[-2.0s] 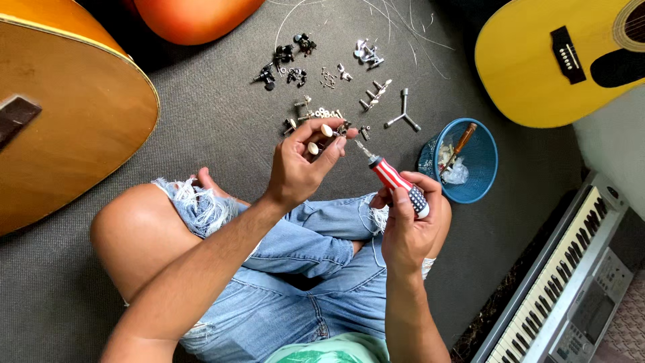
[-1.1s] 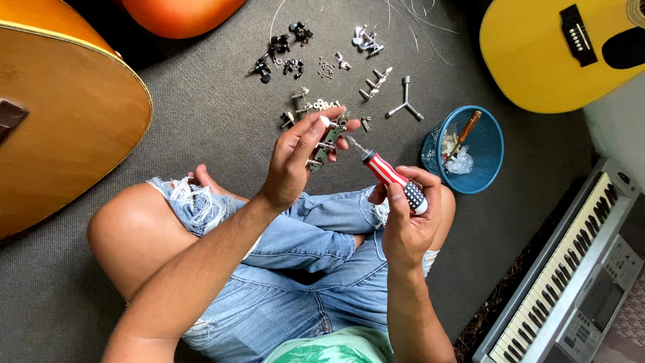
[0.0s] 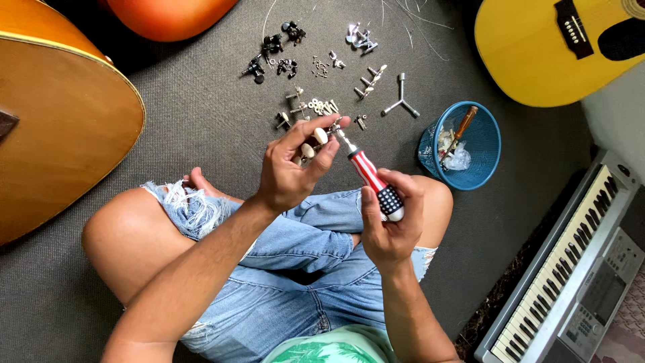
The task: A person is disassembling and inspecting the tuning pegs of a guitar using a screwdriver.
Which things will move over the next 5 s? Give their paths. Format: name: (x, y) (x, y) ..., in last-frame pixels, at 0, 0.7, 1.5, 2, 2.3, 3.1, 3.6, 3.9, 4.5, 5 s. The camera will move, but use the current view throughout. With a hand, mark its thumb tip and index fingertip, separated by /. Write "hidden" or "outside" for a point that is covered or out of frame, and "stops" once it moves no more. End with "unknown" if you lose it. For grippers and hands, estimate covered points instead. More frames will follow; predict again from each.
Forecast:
tuner strip with cream knobs: (319, 142) (318, 150) (318, 153) (321, 154) (327, 157) (315, 148) (313, 146) (314, 146) stops
left hand: (332, 144)/(337, 117) (335, 149)/(341, 131) (332, 154)/(336, 136) (332, 157)/(336, 140) (340, 158)/(346, 140) (329, 147)/(333, 130) (328, 146)/(332, 127) (328, 146)/(332, 127) stops
right hand: (370, 186)/(387, 171) (362, 187)/(374, 173) (358, 192)/(371, 180) (356, 192)/(363, 184) (364, 193)/(367, 185) (374, 195)/(392, 168) (373, 193)/(399, 166) (377, 189)/(409, 161) (383, 193)/(410, 166) (372, 190)/(409, 169)

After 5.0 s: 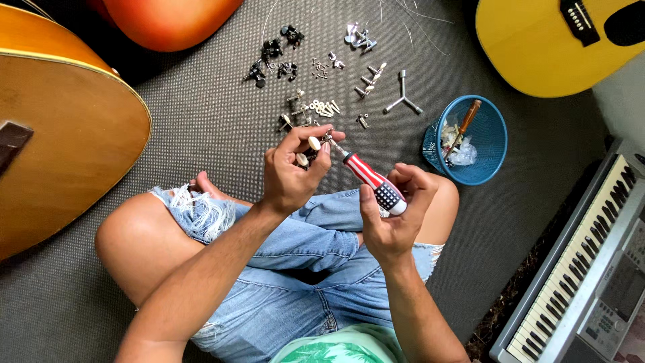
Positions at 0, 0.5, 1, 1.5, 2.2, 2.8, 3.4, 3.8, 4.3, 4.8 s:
left hand: (327, 148)/(331, 130) (326, 148)/(330, 129) (326, 148)/(329, 130) (324, 150)/(325, 130) (327, 149)/(327, 136) (319, 145)/(320, 134) stops
right hand: (369, 187)/(404, 165) (379, 187)/(397, 167) (379, 188)/(397, 166) (378, 189)/(395, 170) (377, 194)/(397, 178) (389, 193)/(383, 174) (378, 191)/(394, 168) (385, 187)/(393, 167) (384, 187)/(391, 168) (369, 188)/(398, 167)

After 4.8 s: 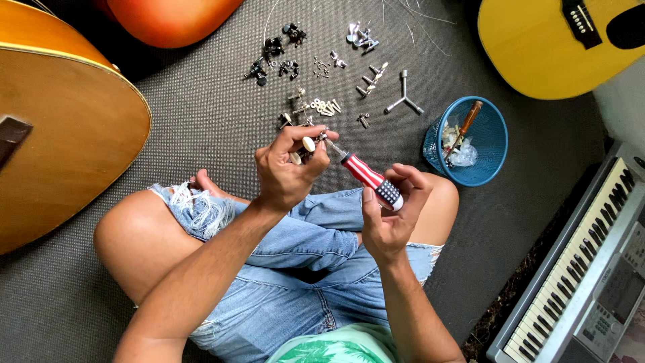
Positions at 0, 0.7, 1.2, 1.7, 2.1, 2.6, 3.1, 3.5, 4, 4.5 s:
American flag screwdriver: (365, 174) (365, 178) (365, 175) (369, 172) (379, 171) (398, 137) (336, 115) (335, 120) (378, 112) (376, 115)
tuner strip with cream knobs: (307, 147) (307, 147) (308, 147) (305, 144) (305, 140) (286, 120) (286, 116) (290, 118) stops
left hand: (324, 144)/(322, 132) (324, 144)/(323, 132) (325, 144)/(323, 132) (320, 141)/(320, 128) (318, 136)/(317, 126) (296, 113)/(293, 104) (298, 110)/(297, 101) (304, 111)/(302, 100) (305, 116)/(304, 107) (306, 117)/(304, 106)
right hand: (372, 187)/(401, 167) (373, 185)/(391, 169) (384, 186)/(387, 169) (374, 184)/(388, 171) (391, 180)/(396, 164) (384, 131)/(387, 125) (326, 118)/(334, 116) (330, 116)/(336, 116) (366, 114)/(370, 116) (366, 114)/(368, 116)

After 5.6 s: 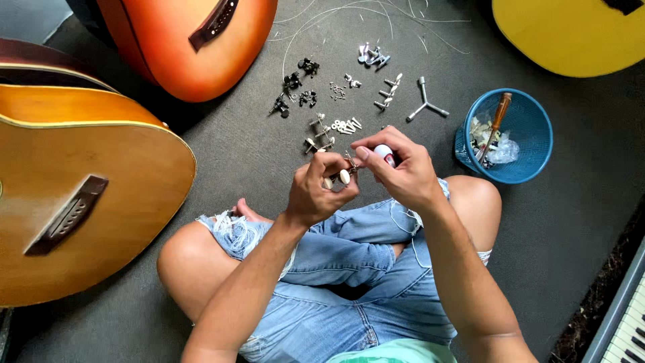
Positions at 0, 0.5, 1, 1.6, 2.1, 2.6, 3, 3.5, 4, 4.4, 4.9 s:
American flag screwdriver: (386, 156) (393, 165) (383, 168) (379, 174) (383, 180) (401, 163) (418, 123) (405, 125) (380, 157) (389, 157) (396, 162)
tuner strip with cream knobs: (342, 172) (337, 167) (337, 166) (341, 165) (337, 165) (332, 164) (327, 158) (340, 162) (336, 167) (340, 166) (328, 164)
small metal gear: hidden hidden hidden (348, 152) (370, 146) (383, 130) hidden hidden hidden hidden hidden
left hand: (359, 175)/(344, 166) (351, 166)/(348, 139) (353, 172)/(356, 142) (338, 155)/(344, 139) (334, 153)/(341, 140) (328, 148)/(335, 136) (321, 144)/(328, 130) (334, 148)/(340, 135) (345, 157)/(353, 143) (338, 156)/(341, 128) (324, 140)/(335, 133)
right hand: (360, 149)/(356, 142) (363, 160)/(362, 148) (354, 159)/(354, 156) (354, 158)/(355, 150) (375, 151)/(368, 146) (391, 135)/(386, 129) (400, 121)/(403, 116) (391, 128)/(393, 121) (353, 153)/(355, 145) (362, 146)/(360, 149) (368, 151)/(370, 147)

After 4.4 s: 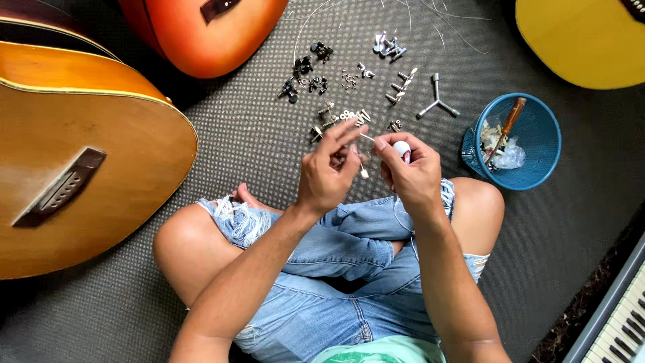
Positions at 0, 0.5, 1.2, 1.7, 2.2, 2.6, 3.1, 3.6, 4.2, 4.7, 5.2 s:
American flag screwdriver: (403, 155) (410, 161) (431, 143) (422, 128) (416, 128) (395, 173) (391, 185) (392, 196) (398, 193) (406, 178) (402, 181)
tuner strip with cream knobs: (354, 160) (340, 157) (341, 151) (351, 148) (350, 149) (353, 150) (355, 153) (372, 149) (379, 140) (364, 154) (362, 152)
small metal string post: (368, 138) (374, 145) (414, 118) (401, 127) hidden hidden hidden hidden hidden hidden hidden
left hand: (353, 150)/(358, 121) (338, 132)/(349, 125) (343, 136)/(340, 121) (340, 131)/(339, 119) (336, 131)/(338, 118) (341, 132)/(344, 118) (352, 138)/(351, 118) (357, 138)/(354, 118) (358, 143)/(351, 137) (368, 156)/(368, 149) (363, 149)/(365, 145)
right hand: (376, 141)/(374, 144) (383, 147)/(384, 143) (416, 123)/(419, 121) (404, 131)/(407, 127) (400, 128)/(404, 122) (369, 165)/(365, 159) (369, 173)/(366, 170) (390, 167)/(382, 160) (412, 153)/(396, 152) (382, 159)/(388, 153) (389, 162)/(380, 160)

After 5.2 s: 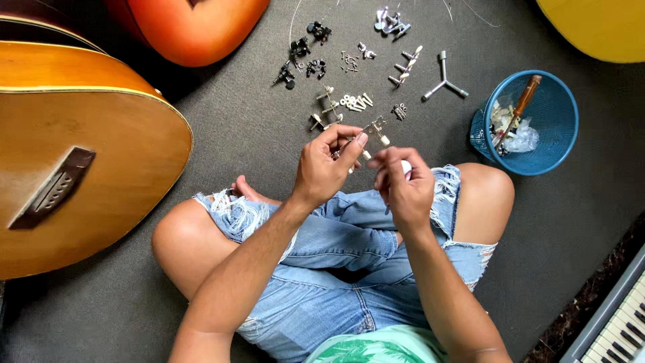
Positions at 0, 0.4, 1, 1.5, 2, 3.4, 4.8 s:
American flag screwdriver: (404, 171) (385, 186) (396, 170) (388, 175) (403, 166) (367, 133) (389, 168)
tuner strip with cream knobs: (361, 141) (366, 140) (369, 134) (367, 133) (376, 154) (357, 148) hidden
tuner strip with metal posts: (328, 105) (328, 105) (328, 105) (328, 105) (328, 105) (328, 105) (372, 133)
left hand: (361, 138)/(364, 133) (352, 136)/(370, 132) (365, 143)/(371, 131) (364, 141)/(367, 130) (364, 153)/(372, 142) (295, 105)/(302, 84) (381, 156)/(368, 115)
right hand: (390, 151)/(381, 149) (373, 156)/(367, 161) (381, 152)/(382, 151) (364, 161)/(367, 167) (385, 147)/(383, 148) (359, 137)/(356, 128) (369, 155)/(367, 152)

